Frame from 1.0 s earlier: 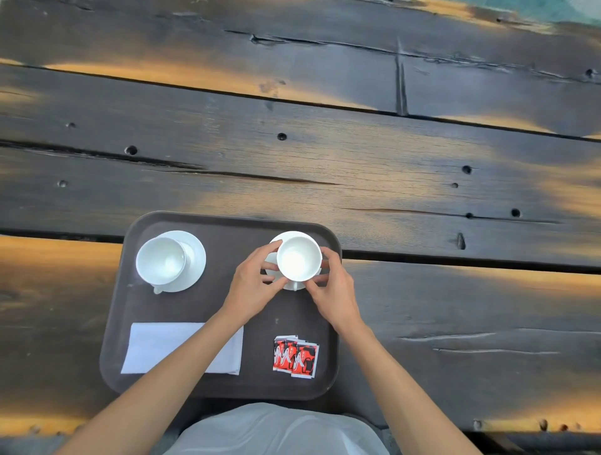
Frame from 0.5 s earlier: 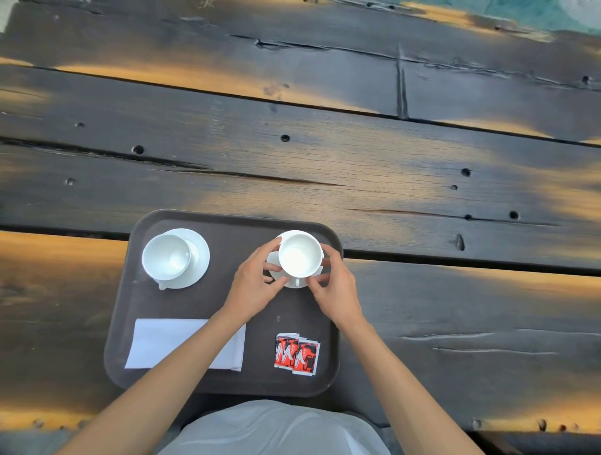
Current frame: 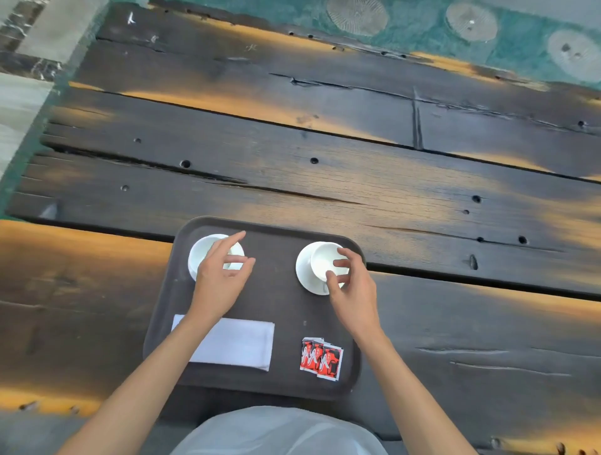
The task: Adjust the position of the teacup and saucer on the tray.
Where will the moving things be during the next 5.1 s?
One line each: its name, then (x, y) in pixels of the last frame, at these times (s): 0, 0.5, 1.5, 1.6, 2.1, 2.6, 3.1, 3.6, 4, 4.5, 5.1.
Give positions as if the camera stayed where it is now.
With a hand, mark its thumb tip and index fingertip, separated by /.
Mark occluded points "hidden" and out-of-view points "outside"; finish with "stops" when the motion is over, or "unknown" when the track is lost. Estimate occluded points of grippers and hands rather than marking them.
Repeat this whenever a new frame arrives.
white teacup: (208, 255) (208, 255) (232, 258) (232, 257) (233, 257) (233, 255) (230, 251) stops
white saucer: (218, 259) (218, 259) (232, 259) stops
left hand: (248, 261)/(245, 235) (173, 265)/(172, 257) (203, 266)/(204, 256) (203, 265)/(205, 255) (207, 262)/(206, 253) (207, 264)/(205, 253) (220, 268)/(216, 240) (224, 266)/(216, 239) (226, 266)/(217, 238) (198, 299)/(200, 283) (186, 315)/(186, 318)
right hand: (332, 273)/(338, 251) (260, 266)/(258, 262) (259, 265)/(258, 264) (260, 265)/(258, 264) (261, 263)/(259, 262) (259, 263)/(260, 261) (237, 269)/(248, 244) (241, 266)/(247, 238) (241, 266)/(248, 238) (254, 293)/(258, 283) (270, 327)/(271, 322)

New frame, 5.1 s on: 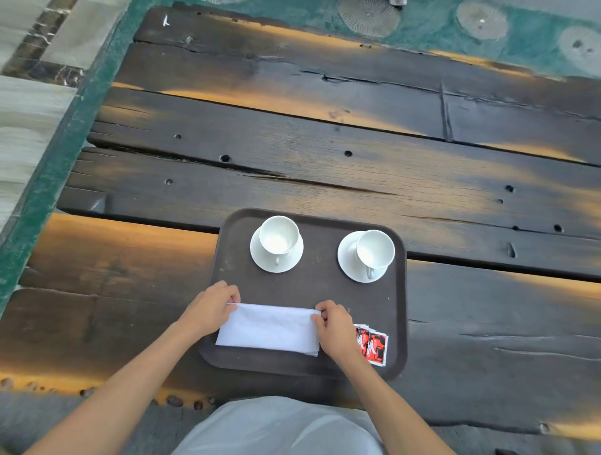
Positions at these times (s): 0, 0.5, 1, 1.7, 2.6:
left hand: (234, 303)/(235, 306) (257, 327)/(257, 298) (264, 335)/(249, 299) (352, 348)/(349, 325) (360, 358)/(363, 331)
right hand: (317, 314)/(317, 309) (292, 326)/(299, 295) (289, 334)/(304, 301) (372, 369)/(377, 336) (364, 362)/(357, 333)

